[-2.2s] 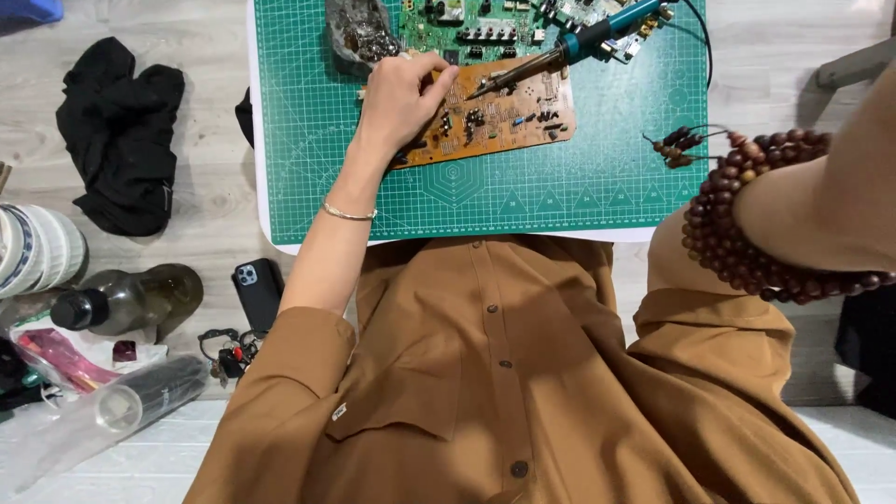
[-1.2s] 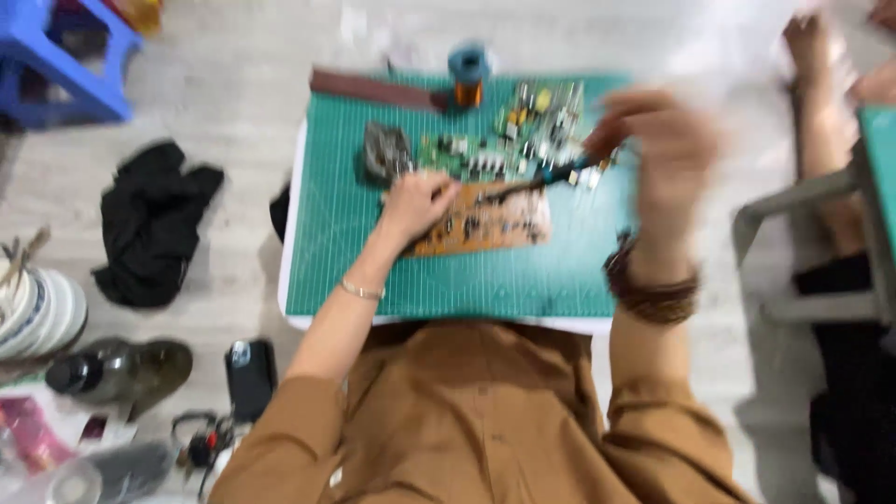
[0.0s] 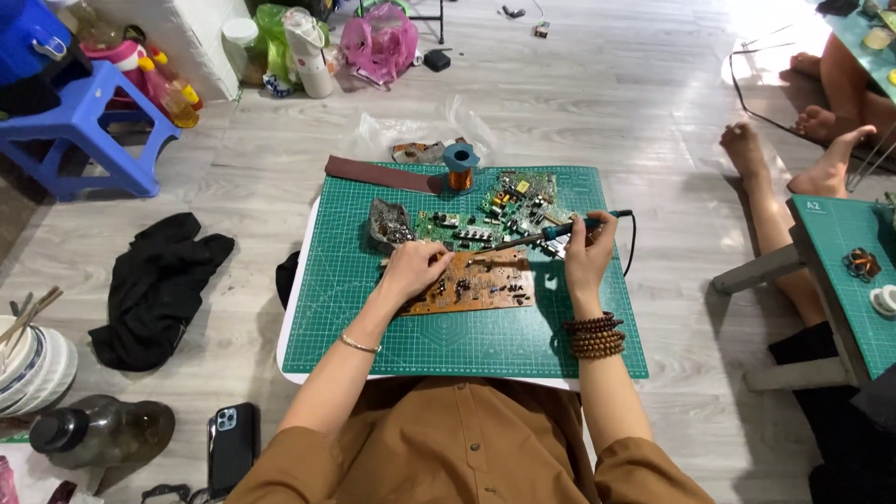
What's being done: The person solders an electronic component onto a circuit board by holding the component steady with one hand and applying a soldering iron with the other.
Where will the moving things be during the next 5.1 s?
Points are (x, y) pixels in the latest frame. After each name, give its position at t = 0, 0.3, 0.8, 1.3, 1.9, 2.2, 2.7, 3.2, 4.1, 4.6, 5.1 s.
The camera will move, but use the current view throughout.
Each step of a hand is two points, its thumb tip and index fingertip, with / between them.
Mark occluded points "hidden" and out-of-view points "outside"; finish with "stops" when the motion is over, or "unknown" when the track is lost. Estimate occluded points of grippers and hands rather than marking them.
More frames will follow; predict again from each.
teal-handled soldering iron: (553, 232) (556, 228) (585, 217) (539, 207) (555, 227) (555, 225) (550, 225) (552, 231) (554, 229) (556, 230) (547, 231)
left hand: (448, 256)/(447, 259) (447, 253)/(446, 256) (443, 245)/(443, 249) (443, 244)/(444, 247) (452, 267)/(451, 259) (447, 264)/(447, 262) (441, 244)/(433, 251) (443, 248)/(436, 252) (455, 241)/(457, 239) (468, 250)/(469, 248) (463, 250)/(467, 247)
right hand: (584, 220)/(589, 214) (587, 215)/(635, 195) (618, 205)/(609, 201) (578, 214)/(554, 199) (584, 209)/(574, 219) (585, 207)/(574, 217) (581, 207)/(568, 215) (572, 205)/(559, 221) (572, 204)/(562, 219) (576, 205)/(564, 221) (565, 206)/(552, 222)

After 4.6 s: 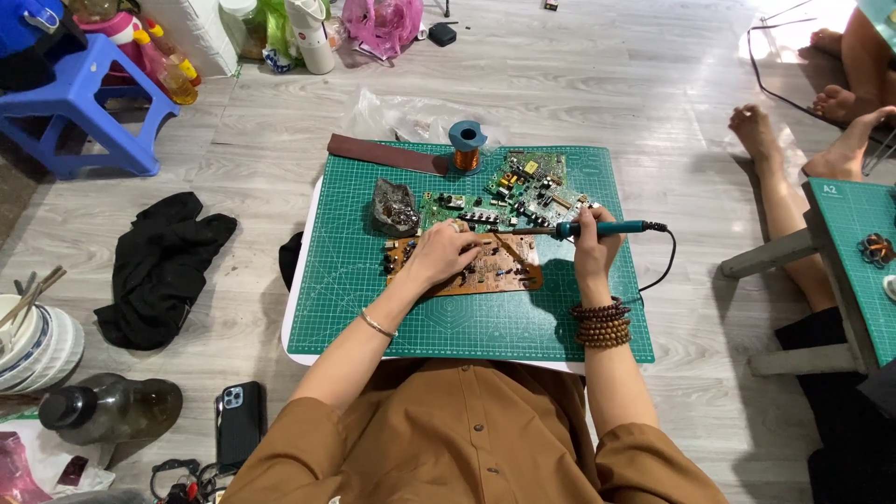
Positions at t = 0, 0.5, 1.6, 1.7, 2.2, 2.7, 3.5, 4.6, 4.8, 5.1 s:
right hand: (585, 206)/(573, 222) (575, 206)/(561, 223) (570, 208)/(559, 223) stops

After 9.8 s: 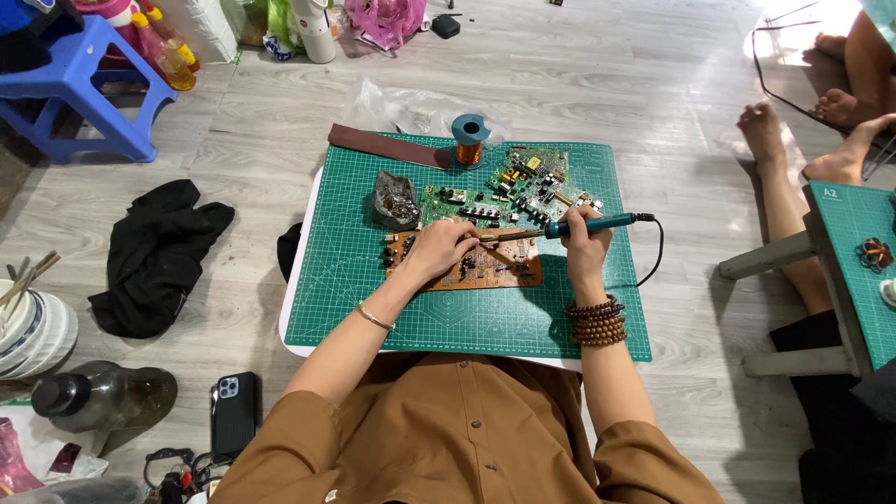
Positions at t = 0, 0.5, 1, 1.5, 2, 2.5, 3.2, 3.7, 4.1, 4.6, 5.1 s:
left hand: (475, 241)/(477, 240) (475, 241)/(476, 240) (475, 242)/(477, 240) (478, 240)/(478, 237) (480, 240)/(472, 242) (479, 240)/(472, 244) (457, 242)/(448, 241) (455, 259)/(448, 255) (450, 257)/(443, 255) (451, 253)/(449, 253) (454, 262)/(454, 261)

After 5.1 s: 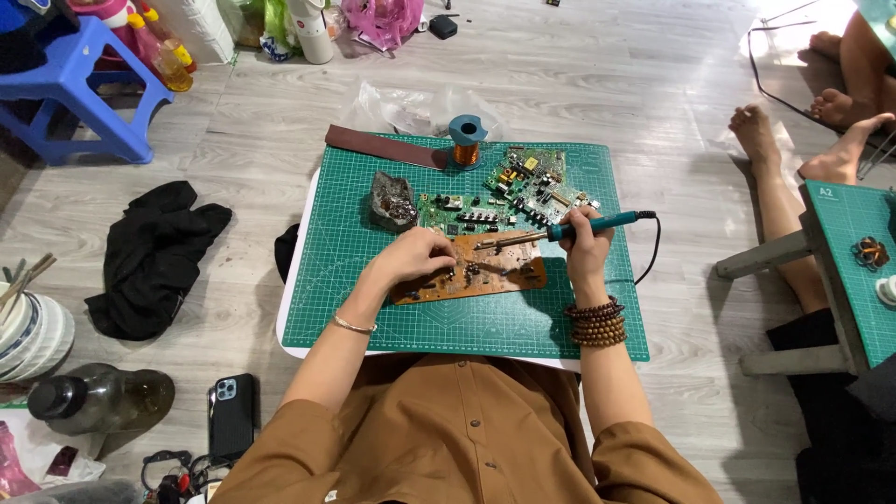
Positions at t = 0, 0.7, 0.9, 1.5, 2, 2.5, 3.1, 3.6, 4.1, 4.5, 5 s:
teal-handled soldering iron: (557, 232) (559, 232) (559, 232) (548, 233) (542, 235) (536, 235) stops
right hand: (574, 207)/(562, 224) (578, 206)/(566, 225) (578, 206)/(567, 225) (564, 210)/(554, 225) (553, 212)/(544, 226) (548, 214)/(539, 228) (538, 218)/(534, 224) stops

